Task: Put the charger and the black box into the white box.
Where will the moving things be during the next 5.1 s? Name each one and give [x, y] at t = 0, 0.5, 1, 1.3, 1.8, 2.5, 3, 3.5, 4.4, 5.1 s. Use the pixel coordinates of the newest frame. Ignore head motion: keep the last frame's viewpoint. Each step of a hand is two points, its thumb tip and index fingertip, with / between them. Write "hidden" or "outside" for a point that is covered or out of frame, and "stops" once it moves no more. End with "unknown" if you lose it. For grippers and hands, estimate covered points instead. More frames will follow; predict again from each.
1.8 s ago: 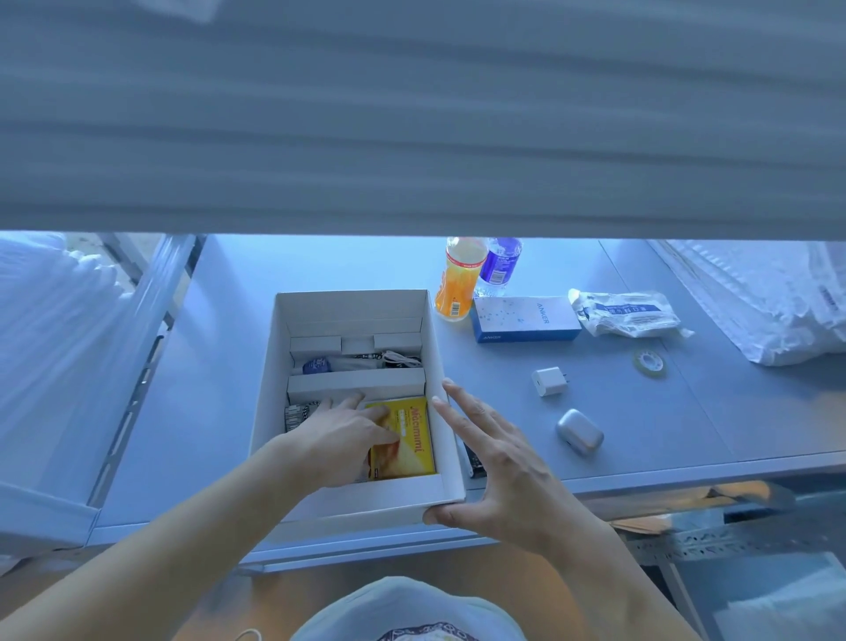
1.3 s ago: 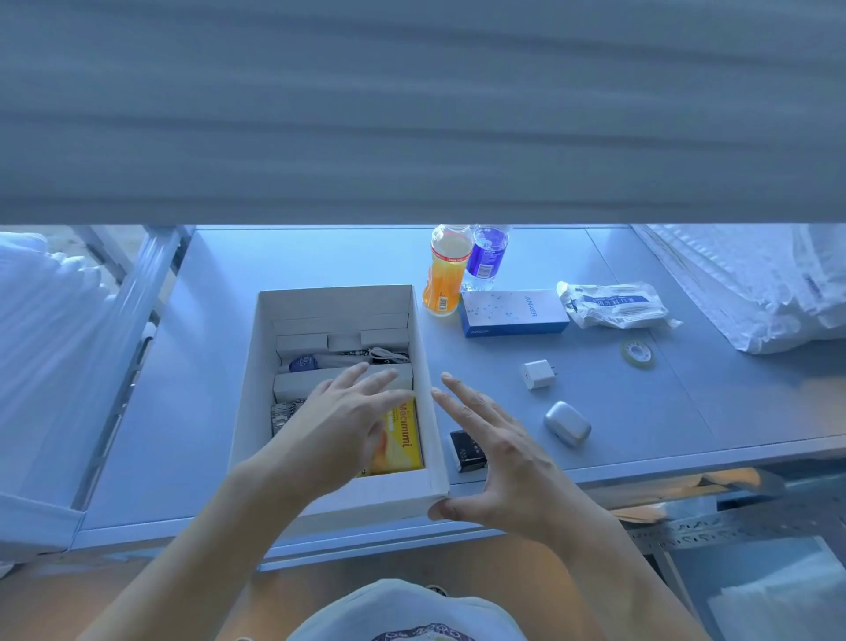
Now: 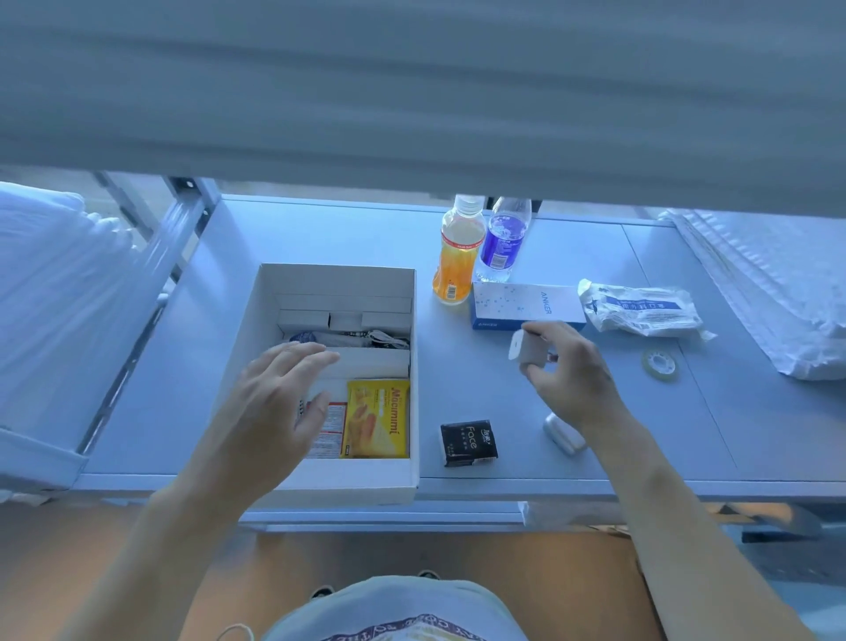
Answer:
white charger: [529, 348] [319, 378] [318, 388] stops
small black box: [468, 443] [468, 443] [468, 443] [468, 443] [468, 443] [468, 443] [448, 437] [428, 430] [458, 400] [364, 412]
roll of clear tape: [660, 365] [660, 365] [660, 365] [660, 365] [660, 365] [660, 365] [660, 365] [660, 365] [545, 353] [326, 411]
left hand: [324, 395]/[335, 360] [252, 433]/[272, 418] [257, 441]/[275, 437] [257, 442]/[276, 437] [254, 444]/[270, 445] [456, 452]/[466, 420] [503, 460]/[522, 433] [481, 452]/[494, 411] [481, 408]/[479, 358] [295, 408]/[280, 399]
right hand: [528, 367]/[525, 331] [323, 389]/[310, 361] [320, 399]/[313, 364] [342, 391]/[326, 390] [350, 409]/[328, 394] [507, 423]/[505, 383] [577, 434]/[584, 396] [628, 397]/[658, 352] [530, 375]/[541, 337] [328, 423]/[326, 397]

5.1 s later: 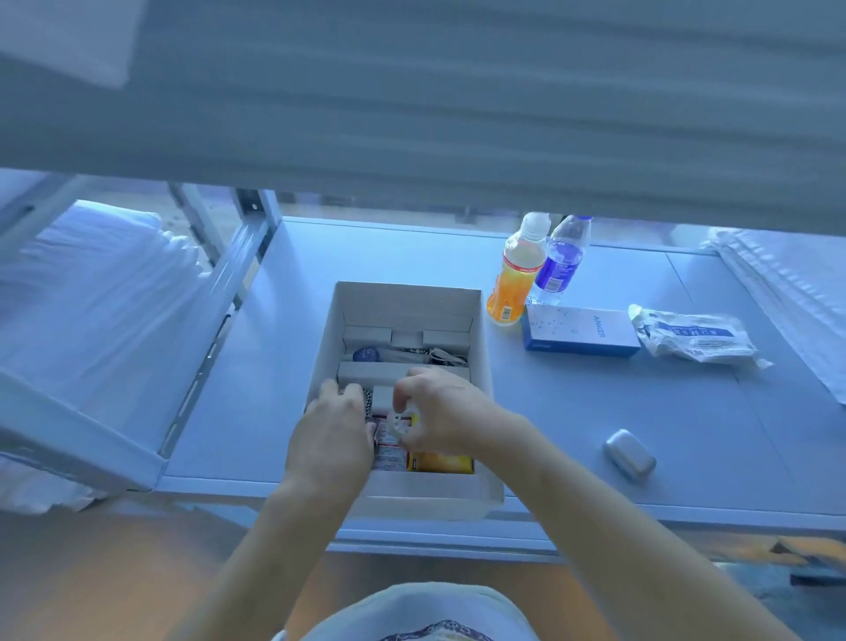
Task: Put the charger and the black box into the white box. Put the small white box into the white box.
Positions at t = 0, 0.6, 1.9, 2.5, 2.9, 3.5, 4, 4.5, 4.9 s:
small black box: [439, 426] [355, 434] [352, 427] [350, 437] stops
roll of clear tape: [404, 423] [397, 440] [389, 458] stops
small white rounded case: [629, 455] [629, 455] [629, 455] [625, 452] [623, 450] [556, 376] [392, 419] [386, 435] [384, 443]
left hand: [372, 419]/[358, 410] [415, 465]/[365, 506] [392, 456]/[376, 471] [452, 422]/[444, 388] [525, 447]/[512, 396] [409, 406]/[406, 370] [338, 444]/[346, 424] stops
right hand: [402, 435]/[398, 410] [413, 439]/[394, 422] [423, 415]/[402, 416] [553, 398]/[550, 365] [625, 470]/[627, 436] [547, 400]/[550, 356] [403, 436]/[386, 402] [407, 439]/[376, 414] [413, 419]/[375, 414]

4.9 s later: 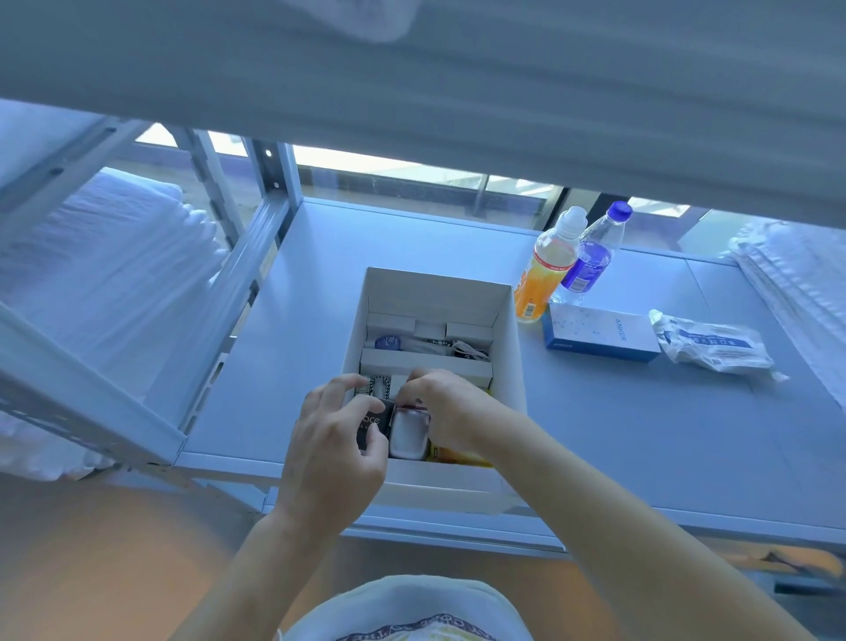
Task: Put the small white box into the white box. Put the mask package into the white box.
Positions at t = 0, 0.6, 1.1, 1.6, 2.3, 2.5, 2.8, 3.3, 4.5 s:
white mask package: [713, 345] [713, 345] [713, 345] [713, 345] [713, 345] [713, 345] [717, 348] [718, 398] [665, 478]
left hand: [369, 430]/[379, 416] [370, 431]/[381, 417] [373, 432]/[380, 410] [453, 406]/[456, 385] [615, 401]/[612, 378] [606, 409]/[605, 387] [605, 438]/[607, 414] [630, 481]/[635, 459] [661, 538]/[663, 436]
right hand: [439, 411]/[400, 403] [420, 427]/[405, 393] [429, 418]/[416, 397] [537, 375]/[516, 358] [718, 386]/[705, 362] [709, 384]/[705, 360] [694, 371]/[694, 351] [689, 416]/[690, 407] [679, 537]/[681, 439]

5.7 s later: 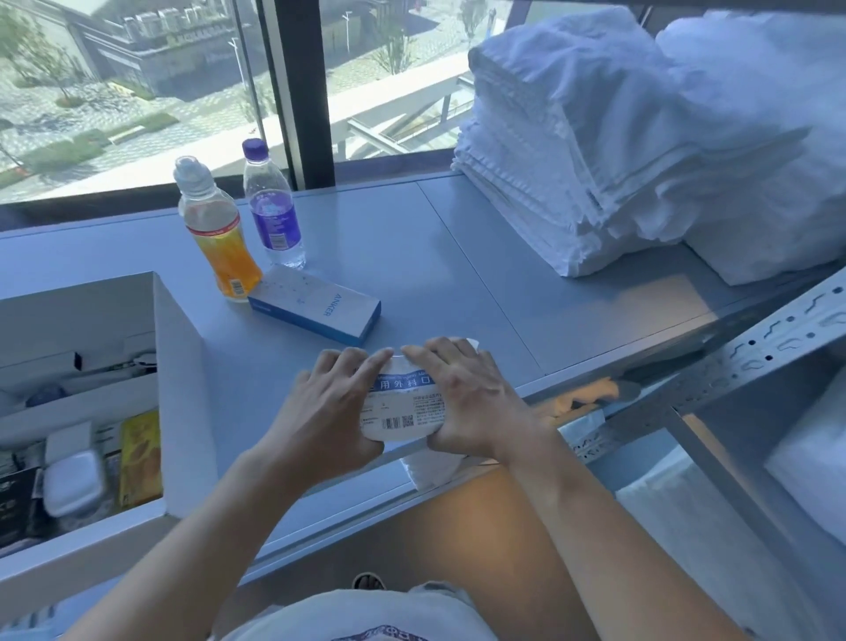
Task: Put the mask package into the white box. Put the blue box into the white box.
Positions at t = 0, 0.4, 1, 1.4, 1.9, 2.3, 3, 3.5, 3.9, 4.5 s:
white mask package: [402, 397] [247, 368] outside outside [57, 467] [72, 475] [78, 473] [87, 471] [67, 477] [67, 477]
left hand: [383, 436]/[387, 352] [227, 419]/[225, 310] outside [4, 509]/outside [38, 480]/[46, 474] [46, 503]/[33, 479] [6, 507]/[12, 485] [15, 507]/[58, 433] [20, 485]/[8, 403] [145, 403]/[134, 337]
right hand: [425, 428]/[407, 349] [291, 412]/[261, 309] [18, 487]/outside [36, 505]/[46, 419] [90, 521]/[78, 434] [129, 455]/[113, 434] [136, 473]/[133, 414] [143, 459]/[127, 418] [101, 477]/[78, 403] [215, 377]/[218, 318]

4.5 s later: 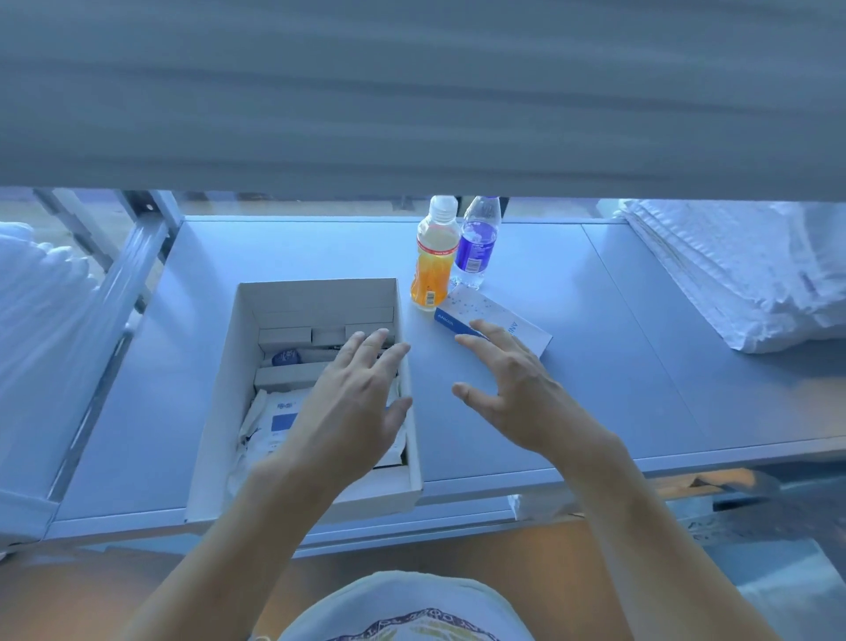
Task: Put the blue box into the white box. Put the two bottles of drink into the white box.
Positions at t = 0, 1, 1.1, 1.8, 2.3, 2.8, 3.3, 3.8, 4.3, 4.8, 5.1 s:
blue and white Anker box: [492, 321] [500, 345] [507, 360] [585, 443] [567, 387] [357, 364] [313, 338] [323, 344] [322, 345] [300, 358] [300, 358]
left hand: [409, 391]/[404, 335] [510, 401]/[514, 361] [520, 411]/[526, 368] [539, 455]/[552, 398] [507, 427]/[526, 355] [315, 410]/[315, 339] [295, 368]/[293, 307] [289, 363]/[295, 316] [279, 362]/[292, 338] [312, 392]/[308, 360] [299, 409]/[300, 379]
right hand: [457, 382]/[459, 332] [547, 387]/[537, 361] [560, 402]/[548, 376] [625, 478]/[615, 439] [608, 420]/[596, 375] [417, 391]/[398, 342] [373, 361]/[358, 315] [374, 361]/[362, 331] [364, 369]/[361, 333] [413, 292]/[414, 267] [428, 236]/[455, 190]

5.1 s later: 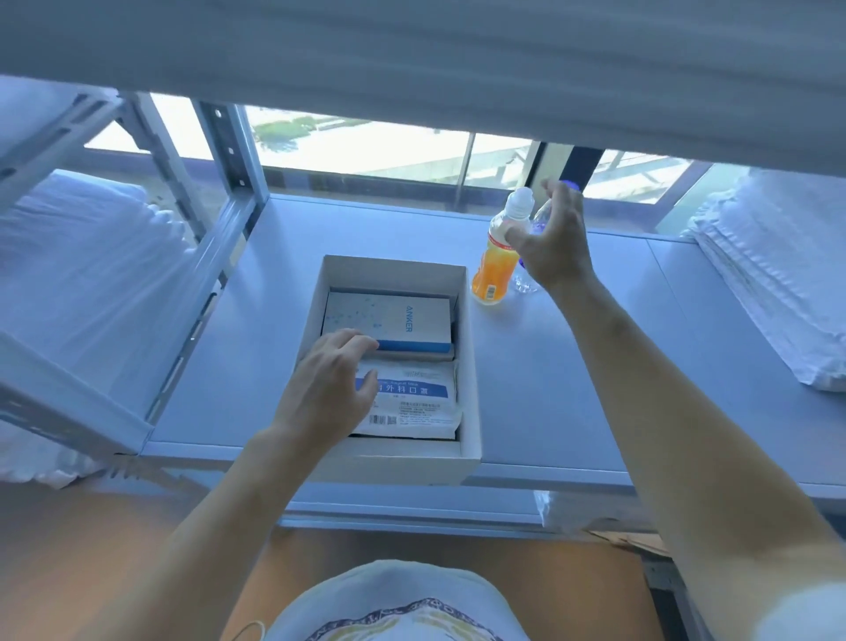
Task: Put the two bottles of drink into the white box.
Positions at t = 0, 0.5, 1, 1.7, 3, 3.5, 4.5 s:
orange drink bottle: [501, 248] [501, 251] [504, 259] [399, 259] [332, 333] [333, 333] [353, 338]
left hand: [372, 372]/[374, 345] [365, 374]/[370, 352] [372, 378]/[378, 355] [360, 357]/[354, 318] [325, 417]/[330, 350] [311, 403]/[328, 357] [457, 355]/[463, 317]
right hand: [507, 228]/[538, 188] [508, 221]/[518, 191] [507, 237]/[518, 214] [403, 264]/[414, 221] [345, 403]/[341, 332] [364, 390]/[344, 331] [491, 331]/[483, 294]

